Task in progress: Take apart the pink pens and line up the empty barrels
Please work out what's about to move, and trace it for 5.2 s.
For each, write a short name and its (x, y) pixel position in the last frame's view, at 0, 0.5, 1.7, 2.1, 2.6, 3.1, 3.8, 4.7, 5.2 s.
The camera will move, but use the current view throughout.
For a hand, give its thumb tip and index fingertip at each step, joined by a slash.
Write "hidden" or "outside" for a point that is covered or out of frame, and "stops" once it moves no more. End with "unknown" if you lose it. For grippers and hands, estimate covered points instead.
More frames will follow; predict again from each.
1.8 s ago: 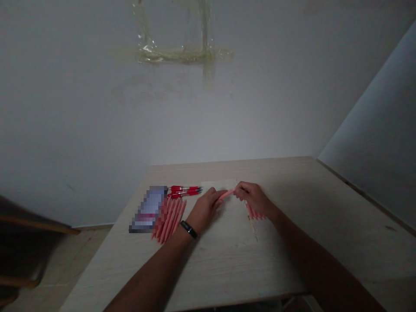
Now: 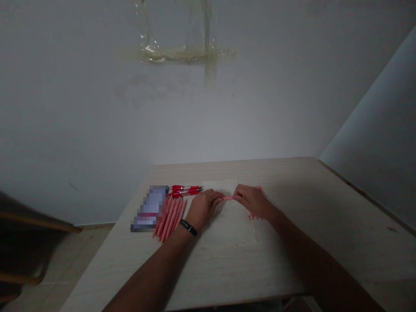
pink pen barrel: (231, 198) (231, 198) (232, 200) (233, 201) (235, 201) (238, 201) (240, 196) stops
white pen refill: hidden hidden hidden hidden hidden (228, 200) (229, 191) stops
small pink pen tip: hidden hidden (221, 202) (222, 202) (221, 202) (220, 198) (216, 195) (214, 198) (214, 199)
left hand: (223, 199)/(225, 199) (223, 199)/(225, 199) (223, 203)/(224, 202) (223, 204)/(225, 203) (223, 202)/(225, 202) (220, 202)/(222, 198) (218, 199)/(220, 193) (215, 203)/(217, 199) (217, 202)/(216, 199)

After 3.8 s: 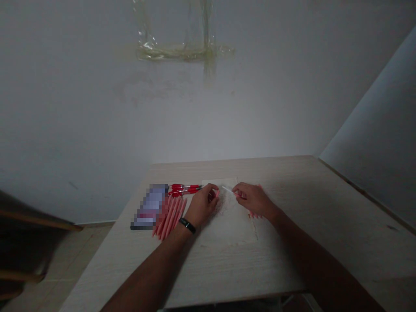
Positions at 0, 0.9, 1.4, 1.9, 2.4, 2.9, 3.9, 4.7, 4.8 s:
pink pen barrel: (239, 195) (239, 196) (239, 196) (239, 196) (235, 199) (236, 198) (243, 186) (234, 198) (233, 198)
white pen refill: (228, 190) (228, 190) (228, 191) (228, 191) (226, 200) (228, 203) (228, 197) (224, 195) (225, 195)
left hand: (218, 198)/(219, 192) (215, 201)/(217, 198) (216, 201)/(215, 198) (215, 200)/(214, 196) (220, 201)/(224, 201) (224, 207)/(228, 205) (219, 204)/(222, 205) stops
right hand: (240, 197)/(234, 194) (238, 198)/(233, 195) (238, 199)/(233, 196) (239, 200)/(233, 197) (236, 201)/(231, 200) (234, 201)/(230, 203) (243, 189)/(238, 188) (234, 198)/(231, 194) (234, 199)/(232, 195)

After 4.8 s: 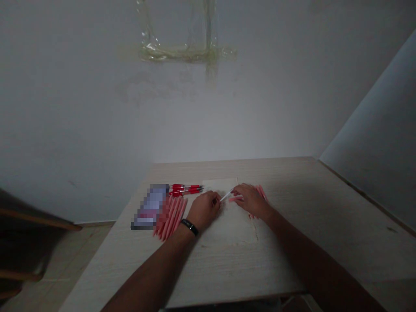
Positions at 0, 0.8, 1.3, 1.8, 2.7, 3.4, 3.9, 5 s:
white pen refill: (226, 196) (224, 199) (224, 199) (224, 200) (224, 200) (224, 200) (224, 200) (226, 204)
right hand: (235, 199)/(232, 196) (234, 197)/(235, 196) (240, 199)/(241, 199) (241, 203)/(240, 203) (239, 204)/(240, 205) (239, 201)/(240, 201) (239, 204)/(240, 205) (233, 204)/(233, 203)

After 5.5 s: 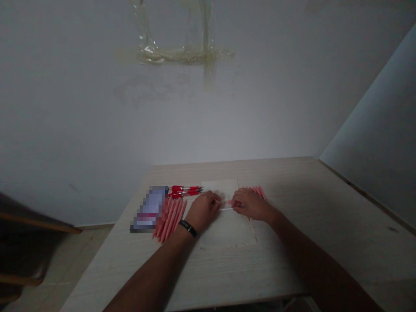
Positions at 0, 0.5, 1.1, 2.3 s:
left hand: (219, 203)/(221, 203) (217, 203)/(219, 200) (215, 202)/(211, 200) (220, 204)/(215, 207)
right hand: (236, 207)/(236, 207) (239, 210)/(238, 211) (240, 199)/(239, 200) (236, 200)/(236, 201)

